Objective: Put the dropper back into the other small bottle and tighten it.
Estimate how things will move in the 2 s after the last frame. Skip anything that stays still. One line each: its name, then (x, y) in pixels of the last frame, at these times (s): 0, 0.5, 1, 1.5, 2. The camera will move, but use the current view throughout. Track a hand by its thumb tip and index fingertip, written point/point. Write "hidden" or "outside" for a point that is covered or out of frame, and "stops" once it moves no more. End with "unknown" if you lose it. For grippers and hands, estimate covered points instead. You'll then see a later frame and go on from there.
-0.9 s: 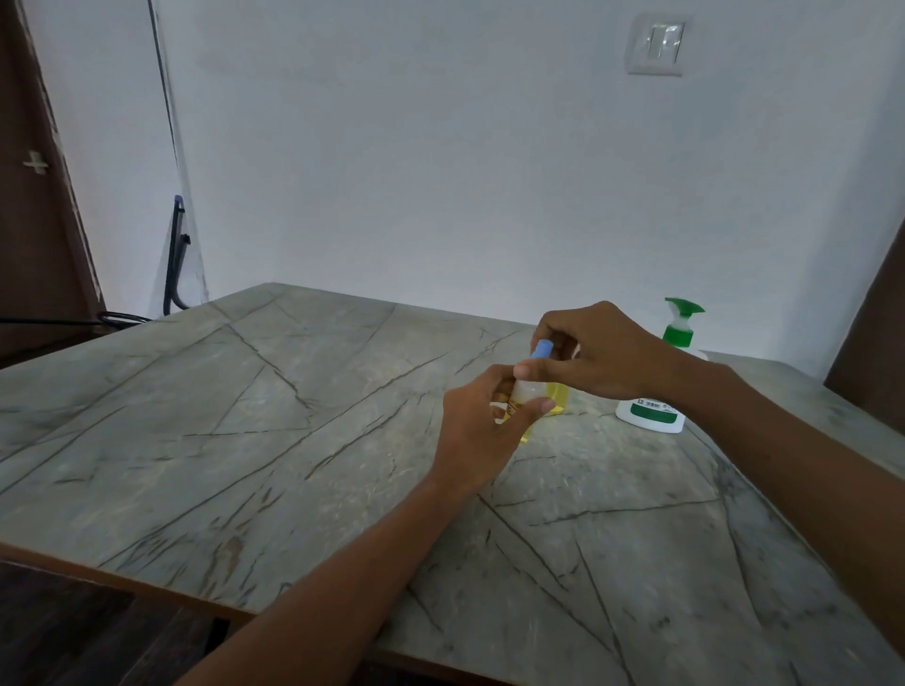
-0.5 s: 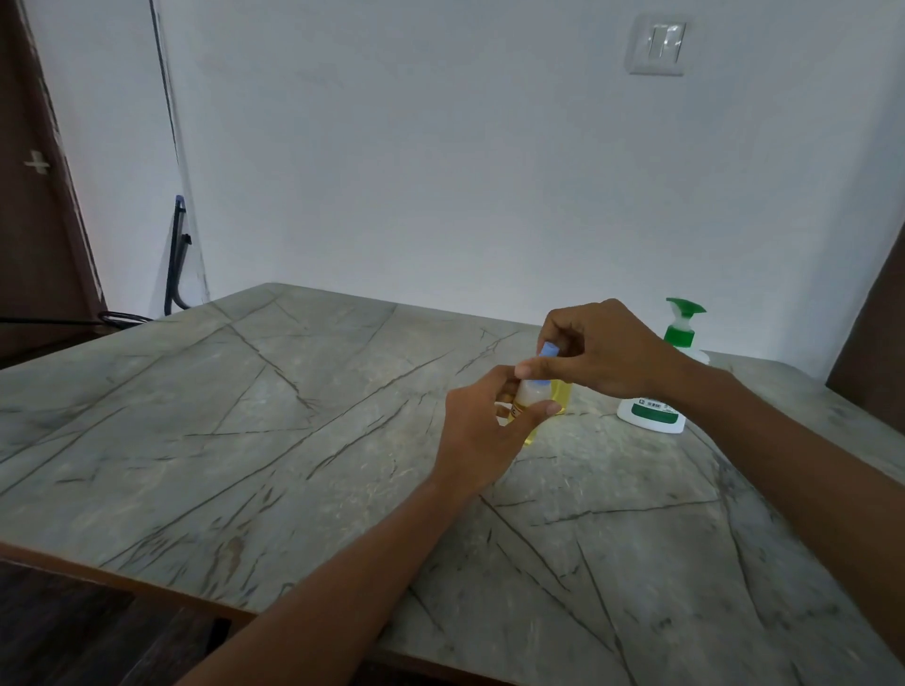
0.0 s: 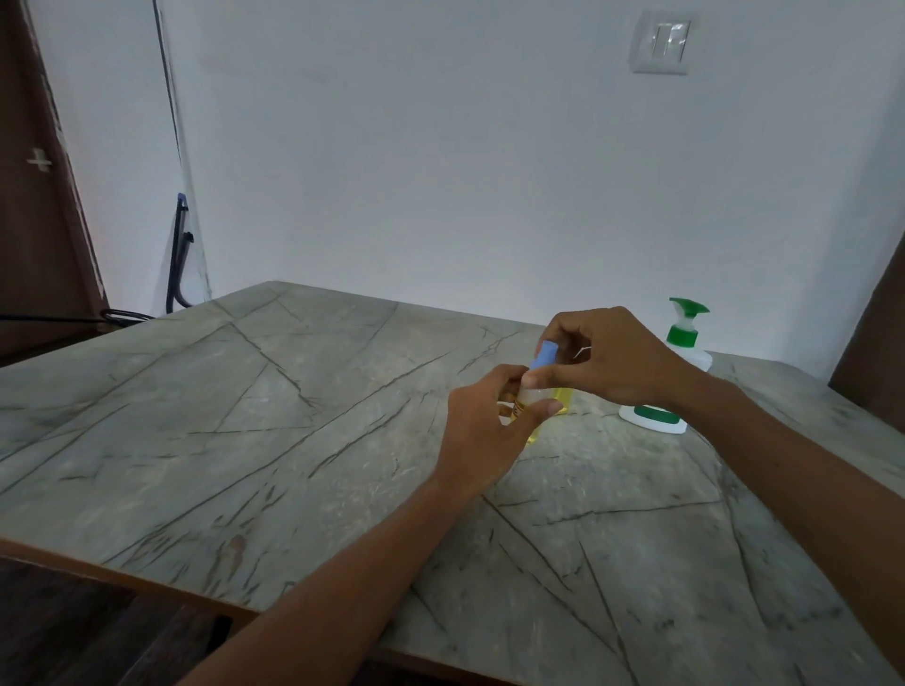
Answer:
small bottle of yellow liquid with blue dropper cap: (534, 393) (532, 396) (507, 375) (500, 351) (481, 361)
left hand: (553, 393)/(532, 365) (555, 399)/(534, 370) (531, 372)/(505, 354) (516, 347)/(499, 342) (500, 365)/(477, 352)
right hand: (526, 378)/(538, 361) (517, 379)/(527, 369) (571, 358)/(573, 365) (609, 401)/(602, 411) (591, 415)/(595, 417)

